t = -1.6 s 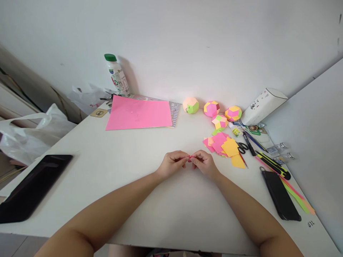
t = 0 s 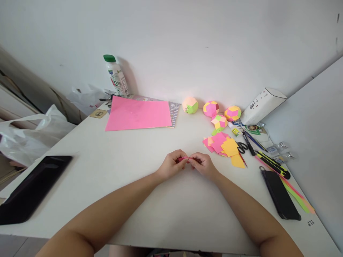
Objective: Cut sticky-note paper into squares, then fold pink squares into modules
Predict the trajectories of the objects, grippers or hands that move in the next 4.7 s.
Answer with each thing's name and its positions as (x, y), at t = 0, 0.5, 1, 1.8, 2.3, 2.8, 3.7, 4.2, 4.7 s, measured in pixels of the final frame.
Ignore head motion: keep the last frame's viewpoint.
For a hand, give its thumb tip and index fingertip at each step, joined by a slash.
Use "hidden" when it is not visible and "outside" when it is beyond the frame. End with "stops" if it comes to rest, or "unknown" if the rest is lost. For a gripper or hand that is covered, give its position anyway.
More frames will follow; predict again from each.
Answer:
left hand: (188, 159)/(187, 163) (188, 159)/(185, 163) (187, 157)/(176, 164) (186, 155)/(184, 164) stops

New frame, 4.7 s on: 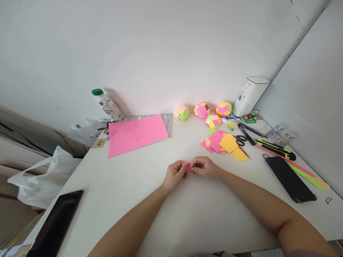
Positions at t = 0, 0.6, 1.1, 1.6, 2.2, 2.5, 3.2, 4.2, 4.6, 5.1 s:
left hand: (188, 162)/(189, 169) (188, 163)/(188, 172) (187, 162)/(190, 167) (189, 166)/(195, 165) (187, 163)/(189, 158) (186, 160)/(189, 160) (188, 162)/(190, 162) (188, 163)/(190, 161) (188, 163)/(192, 162) (190, 166)/(194, 164)

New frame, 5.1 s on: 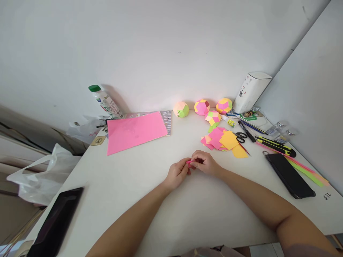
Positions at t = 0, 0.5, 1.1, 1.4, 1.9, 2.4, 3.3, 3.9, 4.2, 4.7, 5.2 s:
left hand: (189, 163)/(194, 161) (189, 163)/(192, 159) (189, 163)/(192, 159) (189, 164)/(193, 159) (190, 163)/(192, 157) (192, 164)/(191, 168) (190, 160)/(188, 171) (192, 165)/(192, 171) stops

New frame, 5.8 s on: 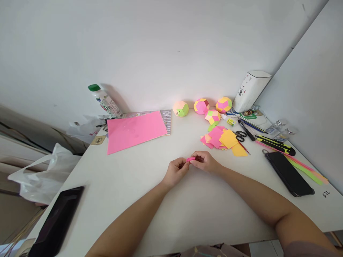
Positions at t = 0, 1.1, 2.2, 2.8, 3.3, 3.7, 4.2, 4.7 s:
small folded pink paper square: (190, 159) (191, 164) stops
left hand: (191, 162)/(188, 169) (188, 161)/(190, 160) (191, 163)/(191, 168) (192, 163)/(192, 167) (193, 164)/(194, 169) (192, 163)/(191, 168) (193, 164)/(190, 168) (191, 162)/(187, 168)

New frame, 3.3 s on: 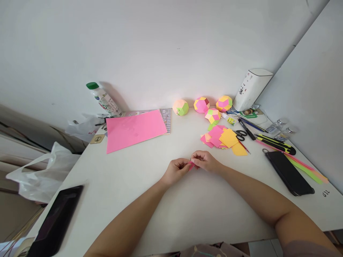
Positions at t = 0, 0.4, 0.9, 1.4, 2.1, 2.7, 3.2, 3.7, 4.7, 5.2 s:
small folded pink paper square: (192, 165) (192, 164) (192, 165) (192, 164) (192, 164) (188, 160) (187, 159) (188, 157) (190, 159) (191, 159)
left hand: (193, 163)/(193, 168) (192, 163)/(191, 167) (192, 163)/(190, 168) (191, 161)/(187, 167) (188, 159)/(183, 167) (186, 158)/(189, 160) (187, 157)/(190, 157) (190, 161)/(193, 154) (189, 163)/(190, 152) (190, 162)/(190, 165)

